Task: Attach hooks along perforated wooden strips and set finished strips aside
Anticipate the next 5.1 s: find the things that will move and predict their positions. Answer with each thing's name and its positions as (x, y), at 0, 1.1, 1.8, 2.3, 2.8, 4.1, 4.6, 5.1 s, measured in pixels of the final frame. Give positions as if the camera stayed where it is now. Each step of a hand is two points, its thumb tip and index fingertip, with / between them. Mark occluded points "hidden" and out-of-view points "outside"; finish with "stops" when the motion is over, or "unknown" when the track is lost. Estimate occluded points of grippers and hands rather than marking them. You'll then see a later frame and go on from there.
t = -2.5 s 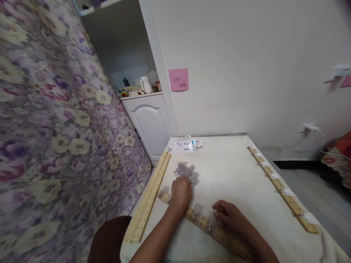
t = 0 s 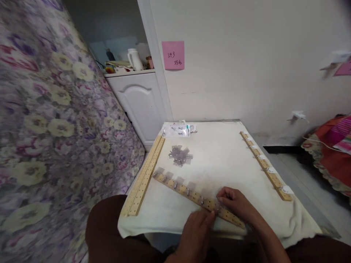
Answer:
right hand: (220, 199)/(220, 201) (219, 200)/(220, 201) (220, 203)/(220, 201) (220, 203)/(219, 201) (219, 201)/(219, 202) (219, 208)/(217, 199) (228, 211)/(227, 202) (233, 226)/(231, 214)

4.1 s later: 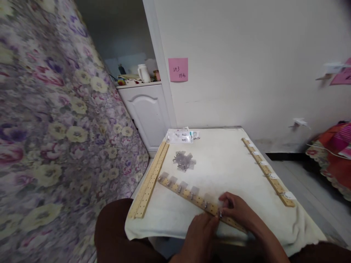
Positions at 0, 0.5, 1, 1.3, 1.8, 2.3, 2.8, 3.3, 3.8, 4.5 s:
clear adhesive hook: hidden hidden hidden hidden hidden hidden (199, 178) (232, 202) (235, 205) (233, 212)
left hand: (214, 233)/(222, 218) (211, 233)/(220, 220) (211, 232)/(218, 222) (211, 233)/(218, 224) (192, 203)/(196, 201) (189, 169)/(186, 168) (198, 180)/(199, 184) (237, 211)/(234, 213) (227, 204)/(224, 206) (229, 206)/(231, 209)
right hand: (223, 212)/(220, 203) (232, 215)/(230, 206) (236, 230)/(234, 218) (230, 225)/(229, 219) (230, 225)/(228, 210) (234, 211)/(232, 207) (237, 206)/(234, 203) (237, 211)/(234, 204) (242, 206)/(238, 201) (243, 210)/(238, 210)

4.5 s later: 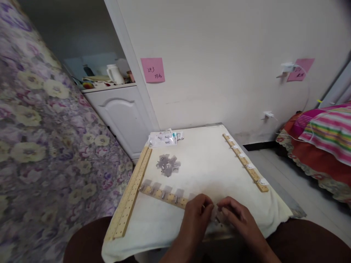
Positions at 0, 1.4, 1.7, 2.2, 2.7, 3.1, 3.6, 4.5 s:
clear adhesive hook: (216, 213) (225, 215) stops
left hand: (211, 207)/(213, 210) (216, 241)/(224, 227) (216, 243)/(223, 225) (216, 244)/(224, 224) (216, 245)/(223, 223) (215, 246)/(223, 223) (216, 245)/(223, 223) (214, 243)/(222, 222)
right hand: (224, 209)/(220, 209) (224, 207)/(224, 207) (225, 206)/(224, 206) (224, 206)/(223, 206) (224, 205)/(223, 206) (223, 211)/(223, 205) (224, 214)/(223, 204) (227, 204)/(224, 202)

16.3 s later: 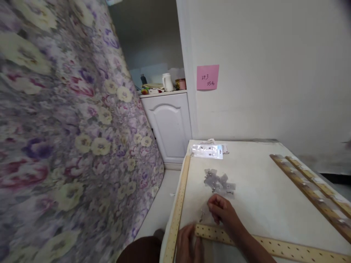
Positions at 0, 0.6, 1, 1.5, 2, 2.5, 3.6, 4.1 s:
clear adhesive hook: (204, 212) (196, 225) (199, 230) (201, 230) (201, 229) stops
right hand: (208, 204)/(211, 207) (200, 217)/(198, 216) (201, 221)/(198, 220) (203, 219)/(200, 219) (203, 220)/(200, 220) (203, 220)/(200, 220) (205, 230)/(200, 219) (204, 226)/(201, 216)

